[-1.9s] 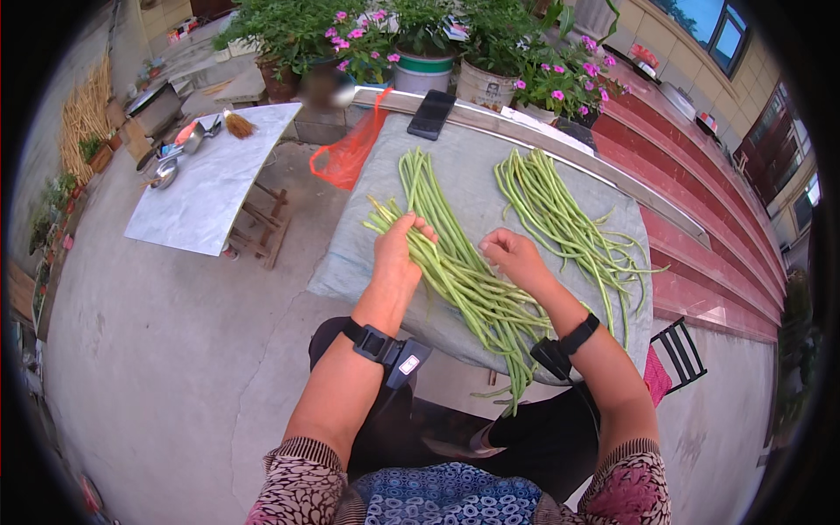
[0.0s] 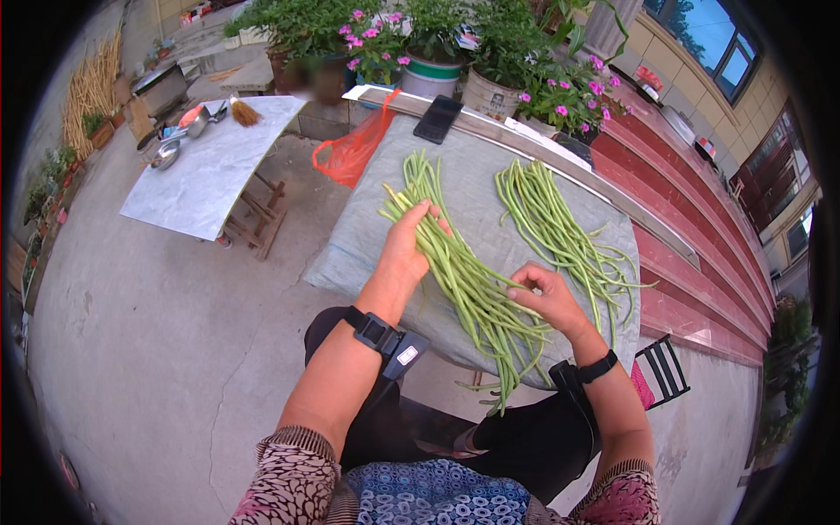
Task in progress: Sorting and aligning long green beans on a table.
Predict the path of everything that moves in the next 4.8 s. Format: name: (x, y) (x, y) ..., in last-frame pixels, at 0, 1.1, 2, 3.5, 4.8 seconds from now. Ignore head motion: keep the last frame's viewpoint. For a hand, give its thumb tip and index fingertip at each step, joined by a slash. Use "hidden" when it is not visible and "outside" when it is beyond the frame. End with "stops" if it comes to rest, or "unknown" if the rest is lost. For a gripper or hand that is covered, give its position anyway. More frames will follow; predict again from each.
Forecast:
thick bunch of long green beans: (466, 278) (445, 279) (439, 276) (446, 266) (443, 280)
left hand: (426, 203)/(430, 202) (387, 202)/(391, 211) (401, 208)/(399, 210) (404, 205)/(414, 200) (393, 199)/(389, 204)
right hand: (512, 294)/(512, 291) (590, 268)/(600, 262) (456, 238)/(467, 245) (503, 285)/(503, 275) (588, 308)/(591, 279)

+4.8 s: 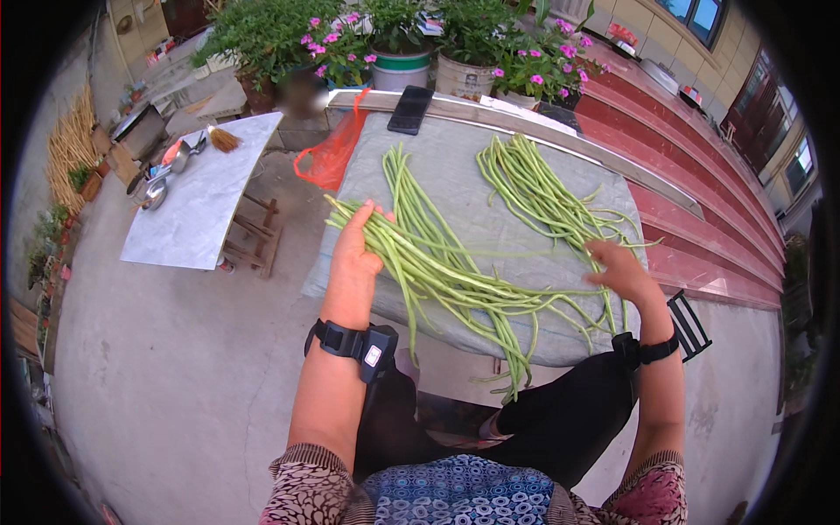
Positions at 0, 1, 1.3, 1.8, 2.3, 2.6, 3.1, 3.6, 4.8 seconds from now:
thick bunch of long green beans: (433, 273) (430, 266) (434, 267) (432, 253) (434, 253) (431, 253) (416, 275) (405, 272) (428, 256)
left hand: (369, 200)/(366, 206) (388, 207)/(386, 207) (391, 204)/(392, 202) (380, 199)/(382, 187) (359, 189)/(368, 187) (352, 190)/(361, 188) (348, 210)/(349, 213) (361, 213)/(359, 214) (361, 190)/(371, 177)
right hand: (588, 278)/(587, 247) (490, 223)/(488, 227) (500, 219)/(488, 217) (499, 255)/(490, 240) (502, 265)/(504, 267) (536, 250)/(543, 252) (485, 250)/(488, 247) (422, 232)/(428, 220) (485, 226)/(480, 213)

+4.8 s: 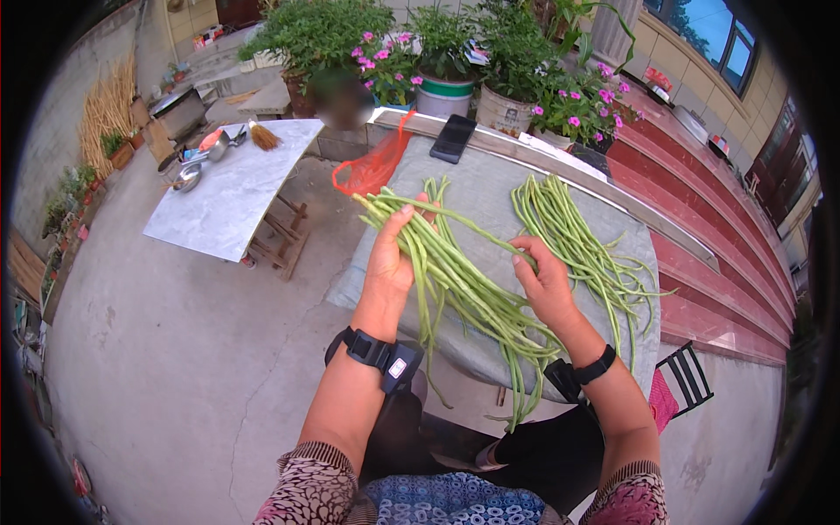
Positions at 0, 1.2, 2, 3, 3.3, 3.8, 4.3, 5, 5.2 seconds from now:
thick bunch of long green beans: (462, 281) (566, 233) (542, 252) (564, 271) (580, 290) (583, 287) (573, 278) (576, 269) (576, 269)
thin bunch of long green beans: (440, 217) (440, 217) (440, 217) (440, 217) (440, 217) (440, 217) (440, 217) (491, 294) (495, 287)
left hand: (409, 209)/(419, 198) (638, 161)/(634, 149) (530, 120)/(528, 115) (532, 203)/(510, 199) (531, 283)/(525, 252) (618, 356)/(616, 354) (524, 278)/(515, 269) (456, 250)/(442, 251) (467, 253)/(458, 258)
right hand: (519, 260)/(516, 247) (568, 357)/(541, 285) (587, 348)/(555, 312) (599, 332)/(614, 298) (622, 351)/(629, 341) (630, 337)/(639, 320) (601, 358)/(597, 365) (495, 330)/(514, 288) (486, 325)/(513, 282)

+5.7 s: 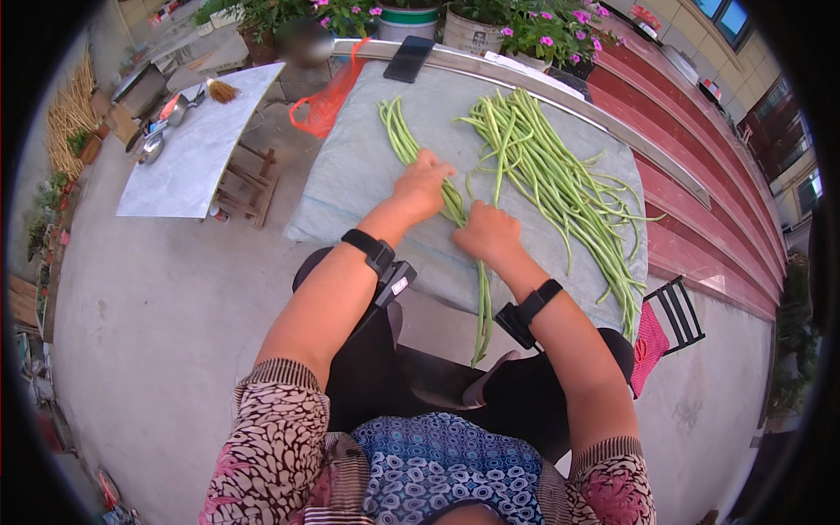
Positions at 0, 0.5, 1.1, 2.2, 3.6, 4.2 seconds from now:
thin bunch of long green beans: (453, 203) (469, 206) (482, 240) (431, 195) (428, 193) (425, 224)
left hand: (432, 195)/(440, 173) (449, 203)/(459, 185) (475, 235)/(486, 224) (376, 142)/(379, 146) (390, 133)/(405, 129) (392, 151)/(401, 152)
right hand: (463, 234)/(479, 222) (483, 231)/(486, 235) (615, 291)/(609, 263) (434, 197)/(436, 192) (433, 203)/(442, 196) (433, 190)/(447, 193)

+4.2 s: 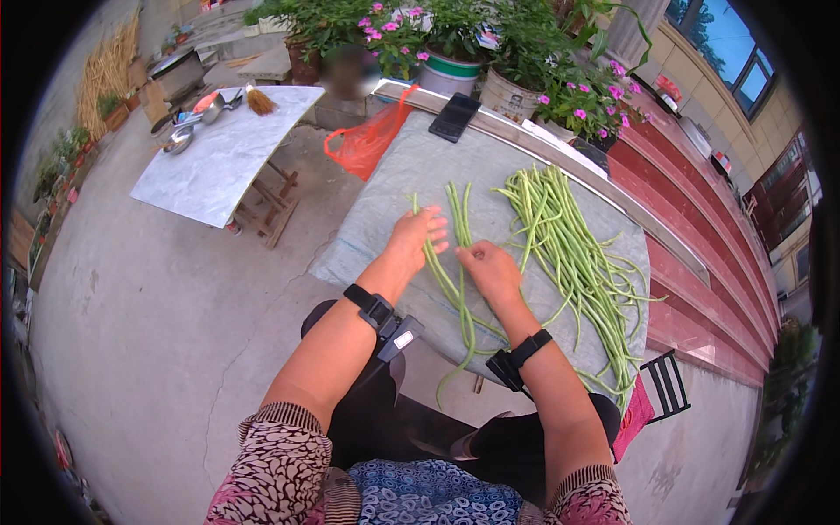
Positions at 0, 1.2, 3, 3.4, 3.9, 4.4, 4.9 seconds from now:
thin bunch of long green beans: (457, 289) (445, 286) (448, 285) (447, 280) (450, 276) (449, 274) (456, 275)
left hand: (430, 209)/(436, 210) (412, 205)/(417, 206) (433, 211)/(438, 213) (432, 205)/(441, 211) (429, 200)/(441, 204) (426, 207)/(433, 212) (427, 203)/(439, 205)
right hand: (463, 254)/(474, 258) (476, 266)/(486, 263) (500, 263)/(499, 262) (491, 270)/(483, 261) (484, 281)/(475, 274) (482, 275)/(490, 269) (479, 294)/(480, 288)

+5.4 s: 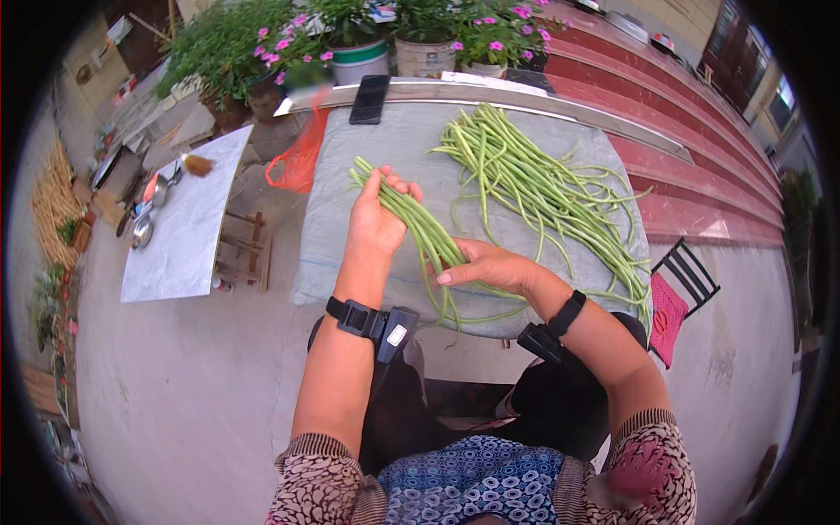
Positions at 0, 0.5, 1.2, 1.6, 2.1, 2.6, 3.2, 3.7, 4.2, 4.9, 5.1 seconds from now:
thin bunch of long green beans: (436, 239) (464, 227) (495, 209) (502, 209) (494, 205) stops
curved long green bean: hidden hidden (448, 218) (448, 218) (448, 218) (454, 224) (449, 240) (456, 234) (457, 232) (459, 243) (456, 235)
long green bean: hidden hidden hidden hidden hidden hidden (496, 215) (476, 247) (479, 252) (481, 266) (482, 258)
left hand: (375, 170)/(387, 171) (359, 161)/(371, 162) (408, 155)/(422, 168) (421, 174)/(425, 172) (437, 183)/(437, 182) (433, 161)/(444, 169) (423, 180)/(433, 186) (410, 170)/(425, 170) (413, 164)/(426, 168) (418, 190)/(425, 194) (414, 182)/(423, 183)
right hand: (440, 272)/(428, 251) (516, 287)/(506, 276) (532, 246)/(539, 235) (543, 237)/(544, 215) (542, 225)/(536, 200) (515, 243)/(511, 220) (512, 224)/(514, 211) (508, 264)/(501, 253) (511, 271)/(507, 261) (522, 236)/(519, 220) (517, 268)/(506, 250)

